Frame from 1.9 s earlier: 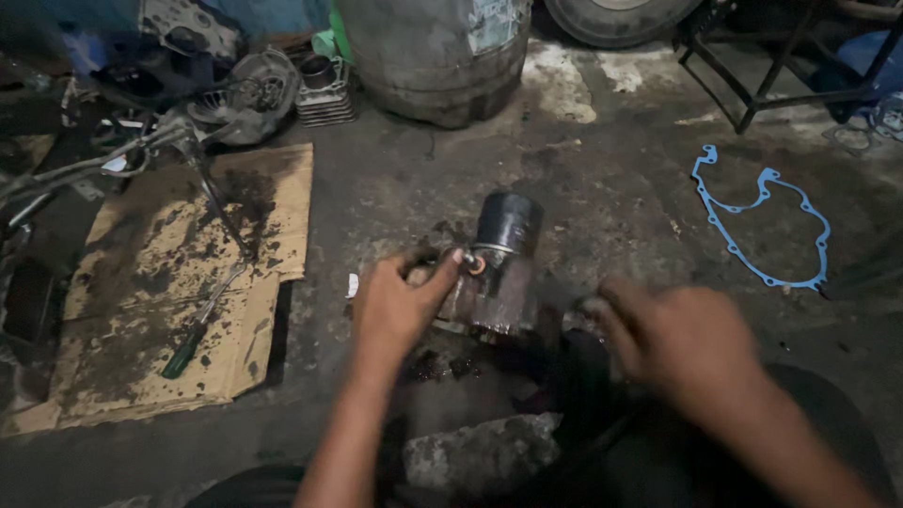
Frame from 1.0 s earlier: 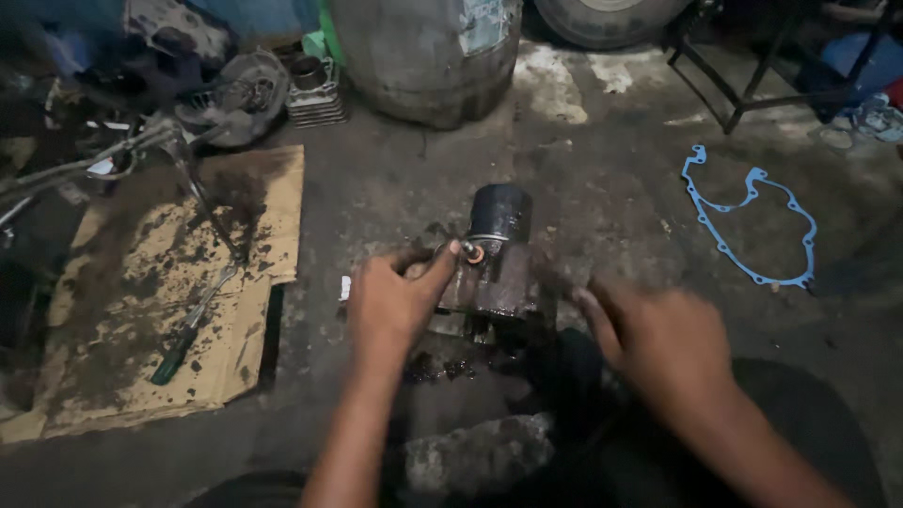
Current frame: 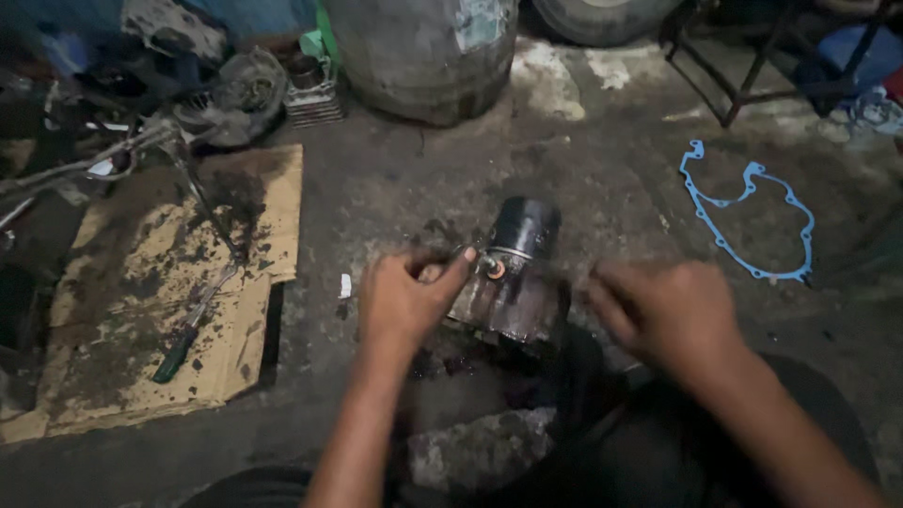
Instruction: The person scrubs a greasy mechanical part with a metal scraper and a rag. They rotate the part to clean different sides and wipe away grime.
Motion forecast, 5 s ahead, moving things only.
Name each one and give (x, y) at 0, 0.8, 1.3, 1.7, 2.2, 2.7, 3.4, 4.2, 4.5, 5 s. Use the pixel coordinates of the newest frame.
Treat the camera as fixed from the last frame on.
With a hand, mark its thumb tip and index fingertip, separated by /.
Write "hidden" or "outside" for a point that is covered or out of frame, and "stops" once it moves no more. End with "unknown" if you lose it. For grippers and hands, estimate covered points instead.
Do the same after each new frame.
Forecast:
greasy engine casing with black cylinder: (509, 289) (510, 284) (508, 284) (509, 286) (502, 292) (489, 287) (479, 282) (481, 288) (482, 294) (489, 288)
flat metal scraper: (576, 286) (556, 280) (534, 303) (629, 226) (571, 291) (535, 302) (574, 280) (547, 286) (533, 330) (595, 245)
left hand: (472, 258)/(445, 257) (473, 254)/(441, 254) (469, 254)/(443, 254) (464, 257)/(438, 253) (459, 255)/(431, 257) (447, 250)/(428, 257) (429, 252)/(413, 265) (431, 258)/(418, 270) stops
right hand: (590, 292)/(601, 282) (582, 292)/(598, 276) (560, 322)/(568, 313) (634, 235)/(631, 262) (610, 301)/(597, 289) (574, 326)/(575, 310) (583, 273)/(584, 281) (568, 303)/(588, 305) (557, 343)/(577, 341) (589, 290)/(592, 301)

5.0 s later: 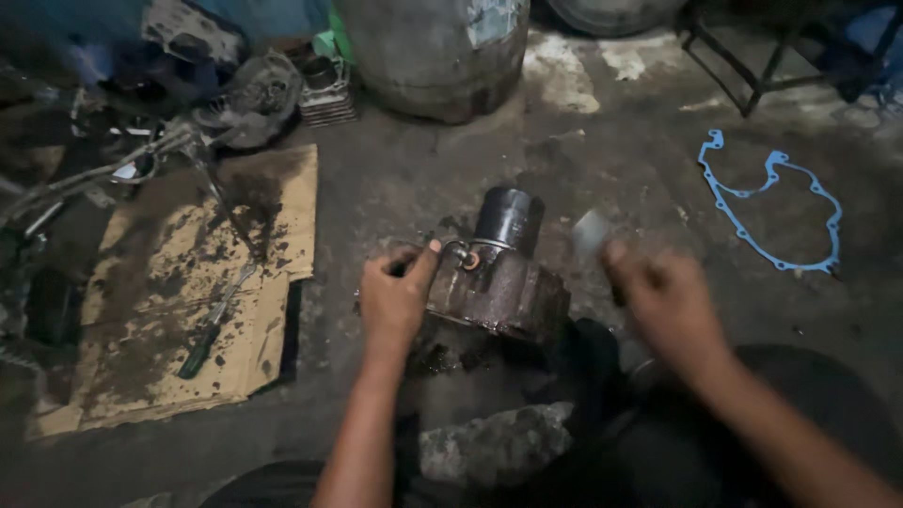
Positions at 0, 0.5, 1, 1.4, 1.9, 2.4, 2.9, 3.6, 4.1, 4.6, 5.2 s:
greasy engine casing with black cylinder: (492, 279) (489, 295) (481, 283) (463, 261) (450, 250) (457, 259) (444, 265) (467, 261) (470, 263) (455, 260) (479, 262)
flat metal scraper: (597, 236) (574, 297) (556, 285) (608, 204) (534, 269) (528, 276) (521, 299) (536, 287) (570, 258) (532, 299) (540, 269)
left hand: (434, 247)/(422, 264) (434, 255)/(426, 267) (420, 246)/(417, 264) (397, 238)/(383, 248) (383, 231)/(371, 247) (392, 246)/(393, 255) (376, 253)/(378, 263) (402, 248)/(392, 255) (403, 245)/(398, 258) (384, 247)/(388, 259) (421, 250)/(415, 270)
right hand: (591, 280)/(594, 291) (571, 297)/(571, 308) (567, 295)/(572, 290) (611, 220)/(610, 243) (555, 282)/(555, 268) (546, 298)/(545, 280) (550, 332)/(539, 307) (573, 328)/(550, 277) (585, 292)/(574, 261) (568, 332)/(554, 305) (575, 299)/(569, 276)

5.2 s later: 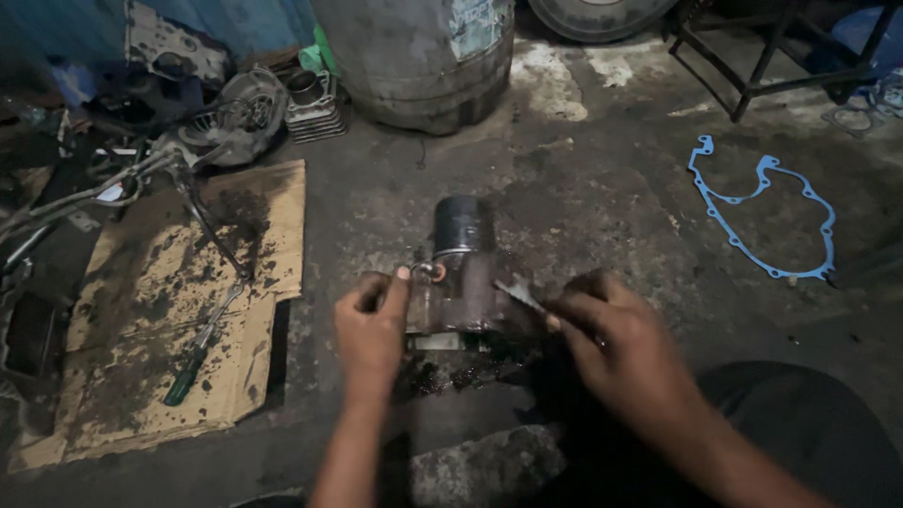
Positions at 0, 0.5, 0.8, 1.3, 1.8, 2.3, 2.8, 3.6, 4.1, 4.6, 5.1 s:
greasy engine casing with black cylinder: (463, 285) (469, 289) (473, 297) (480, 306) (453, 294) (450, 288) (452, 291) (453, 295) (451, 293) (445, 283) (435, 287)
flat metal scraper: (522, 295) (558, 330) (557, 341) (567, 364) (522, 337) (539, 292) (521, 328) (582, 254) (524, 327) (508, 316) (519, 313)
left hand: (401, 275)/(397, 296) (401, 274)/(399, 294) (412, 276)/(405, 298) (418, 273)/(413, 293) (388, 272)/(388, 288) (380, 272)/(384, 286) (384, 273)/(380, 278) (389, 275)/(381, 283) (389, 274)/(381, 278) (381, 270)/(381, 296) (365, 277)/(369, 278)
right hand: (560, 327)/(552, 301) (596, 349)/(580, 334) (592, 353)/(581, 337) (613, 372)/(599, 349) (564, 354)/(548, 335) (571, 314)/(563, 307) (555, 339)/(546, 318) (594, 268)/(584, 259) (559, 344)/(541, 315) (559, 340)/(544, 314) (552, 330)/(547, 310)

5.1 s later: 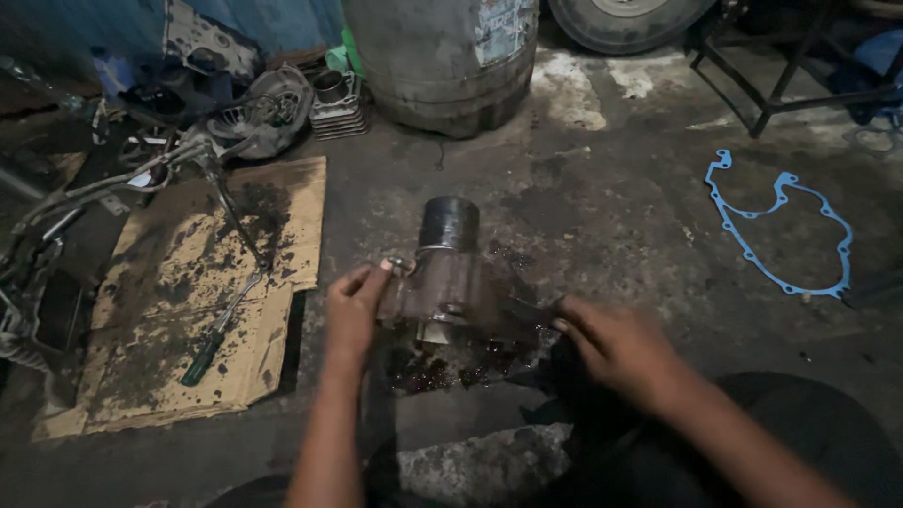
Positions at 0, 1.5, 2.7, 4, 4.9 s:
greasy engine casing with black cylinder: (450, 284) (427, 300) (425, 306) (425, 293) (430, 298)
flat metal scraper: (533, 312) (482, 330) (484, 282) (500, 338) (496, 352)
left hand: (384, 270)/(386, 272) (365, 289)/(379, 285) stops
right hand: (565, 330)/(561, 310) (525, 374)/(492, 332) (510, 314)/(498, 281) (533, 369)/(509, 333) (534, 382)/(523, 360)

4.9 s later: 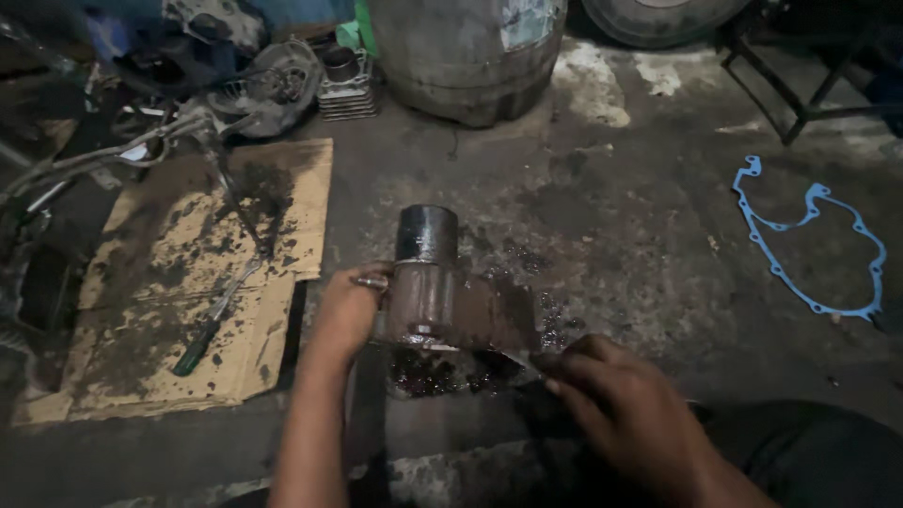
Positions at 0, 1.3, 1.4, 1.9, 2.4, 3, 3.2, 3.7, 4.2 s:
flat metal scraper: (518, 358) (540, 340) (530, 338) (517, 302) (524, 314) (532, 322) (527, 291) (537, 296) (526, 284)
left hand: (379, 280)/(396, 267) (375, 273)/(389, 261) (371, 270)/(381, 281) (364, 277)/(382, 268) (370, 279)/(380, 272) (373, 271)/(391, 264) stops
right hand: (560, 393)/(548, 369) (563, 364)/(553, 335) (564, 377)/(556, 352) (542, 328)/(535, 305) (548, 344)/(546, 324) (553, 342)/(553, 320) (554, 316)/(551, 289) (566, 324)/(564, 296) (551, 310)/(548, 280)

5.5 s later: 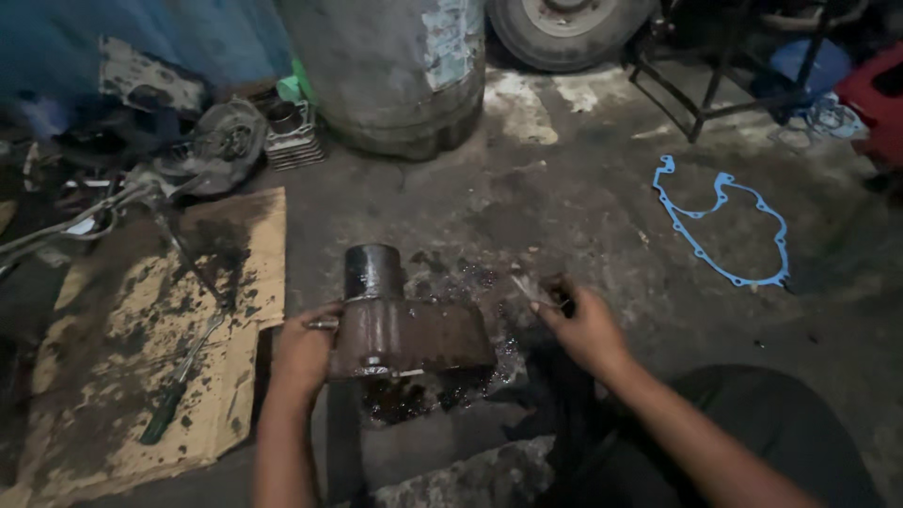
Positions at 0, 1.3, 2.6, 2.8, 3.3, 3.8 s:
flat metal scraper: (531, 289) (558, 269) (502, 324) (493, 326) (468, 326) (474, 329)
left hand: (328, 323)/(342, 305) (325, 317)/(343, 303) (330, 321)/(329, 326) (333, 320)/(331, 329) (334, 319)/(326, 322) (330, 313)/(319, 322)
right hand: (539, 304)/(545, 290) (560, 284)/(570, 261) (504, 337)/(512, 317) (494, 339)/(498, 324) (474, 345)/(478, 342) (474, 346)/(472, 339)

